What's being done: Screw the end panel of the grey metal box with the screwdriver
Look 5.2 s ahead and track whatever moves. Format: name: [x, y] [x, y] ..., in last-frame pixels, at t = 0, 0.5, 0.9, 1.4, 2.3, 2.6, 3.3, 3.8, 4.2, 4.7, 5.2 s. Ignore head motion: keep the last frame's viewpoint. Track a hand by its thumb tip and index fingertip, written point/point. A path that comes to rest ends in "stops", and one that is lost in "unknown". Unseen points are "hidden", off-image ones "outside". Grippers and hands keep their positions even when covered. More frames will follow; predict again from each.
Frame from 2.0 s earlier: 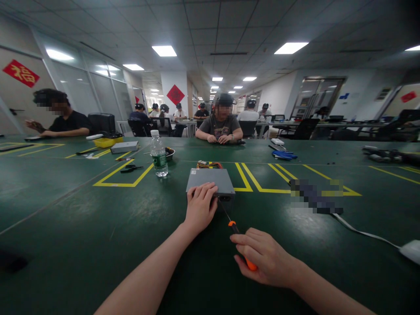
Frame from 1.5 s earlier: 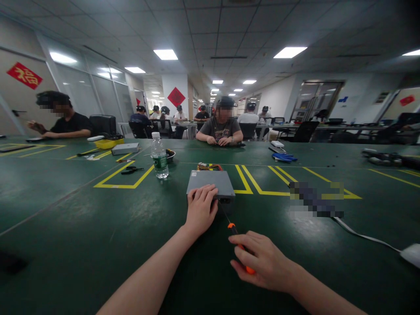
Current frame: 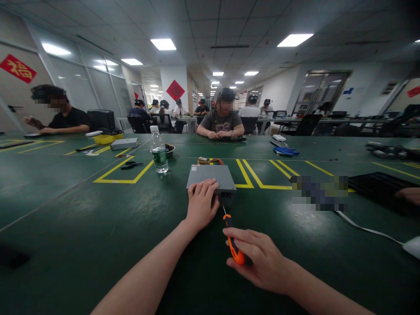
orange and black screwdriver: [230, 227] [231, 227] [227, 228] [230, 227] [229, 226] [227, 228] [229, 228] [230, 228] [232, 226] [231, 226] [249, 225]
right hand: [234, 263]/[231, 246] [235, 265]/[232, 244] [232, 272]/[226, 248] [233, 267]/[229, 245] [234, 267]/[231, 246] [234, 268]/[225, 246] [233, 271]/[230, 248] [235, 271]/[229, 245] [235, 274]/[233, 244] [234, 263]/[233, 240] [252, 242]/[243, 236]

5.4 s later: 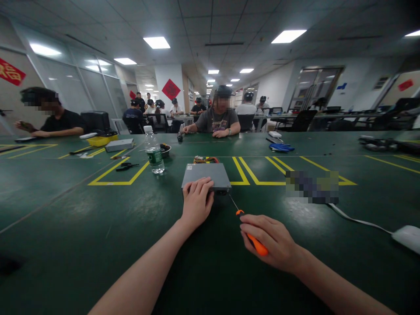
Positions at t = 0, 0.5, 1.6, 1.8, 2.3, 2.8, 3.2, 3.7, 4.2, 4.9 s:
orange and black screwdriver: [244, 220] [243, 222] [233, 224] [231, 225] [235, 224] [236, 223] [240, 222] [240, 222] [236, 222] [235, 220]
right hand: [248, 235]/[240, 230] [247, 236]/[237, 231] [233, 267]/[228, 235] [231, 271]/[226, 240] [236, 267]/[232, 241] [240, 263]/[235, 241] [242, 262]/[236, 236] [243, 260]/[236, 233] [241, 260]/[234, 236] [238, 256]/[233, 236]

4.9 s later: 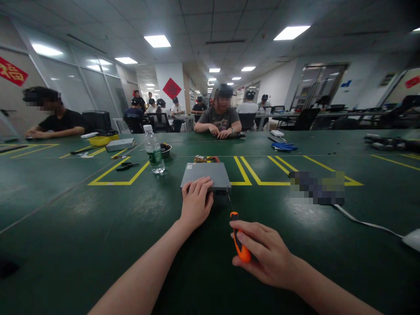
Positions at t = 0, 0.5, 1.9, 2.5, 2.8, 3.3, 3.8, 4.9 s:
orange and black screwdriver: [236, 222] [237, 223] [226, 226] [219, 227] [219, 227] [217, 227] [217, 226] [220, 224]
right hand: [239, 260]/[234, 239] [240, 261]/[238, 237] [228, 263]/[226, 243] [221, 273]/[218, 252] [225, 269]/[214, 247] [219, 269]/[208, 246] [219, 269]/[208, 246] [220, 265]/[219, 245]

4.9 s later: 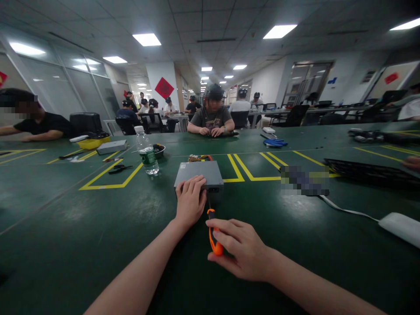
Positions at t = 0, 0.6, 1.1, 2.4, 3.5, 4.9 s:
orange and black screwdriver: [213, 220] [211, 221] [210, 221] [234, 215] [232, 217] [228, 218]
right hand: [212, 259]/[211, 240] [210, 260]/[207, 239] [212, 252]/[206, 238] [238, 231]/[232, 226] [231, 239]/[229, 229] [233, 245]/[229, 239]

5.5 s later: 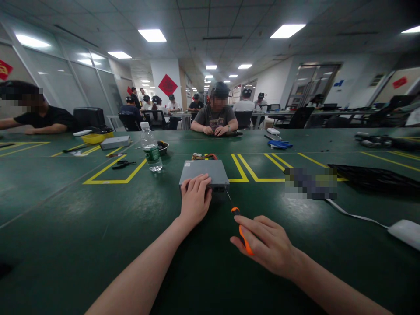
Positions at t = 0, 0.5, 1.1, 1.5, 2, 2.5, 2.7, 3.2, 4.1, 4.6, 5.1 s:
orange and black screwdriver: [238, 218] [236, 219] [232, 219] [233, 219] [234, 219] [234, 219] [233, 218] [227, 220] [223, 219] [220, 220] [219, 221]
right hand: [238, 239]/[239, 237] [236, 243]/[235, 232] [236, 257]/[228, 235] [236, 258]/[228, 235] [240, 258]/[230, 234] [236, 258]/[230, 232] [234, 254]/[233, 231] [232, 254]/[229, 233] [226, 252]/[222, 233] [224, 261]/[215, 237] [220, 262]/[214, 243]

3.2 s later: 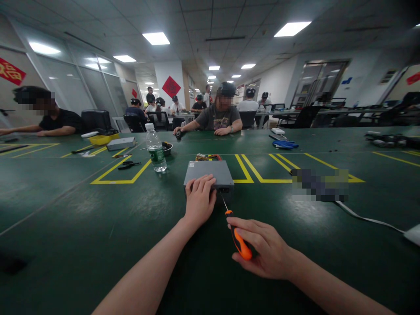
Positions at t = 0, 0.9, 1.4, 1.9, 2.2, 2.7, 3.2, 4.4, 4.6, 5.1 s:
orange and black screwdriver: [232, 221] [228, 221] [225, 222] [225, 223] [227, 222] [224, 222] [223, 223] [226, 222] [226, 222] [223, 224]
right hand: [238, 256]/[235, 235] [232, 253]/[227, 234] [230, 263]/[220, 238] [226, 264]/[220, 244] [229, 266]/[225, 241] [230, 266]/[222, 240] [229, 268]/[217, 245] [232, 265]/[222, 244] [231, 264]/[226, 246] [226, 267]/[220, 250]

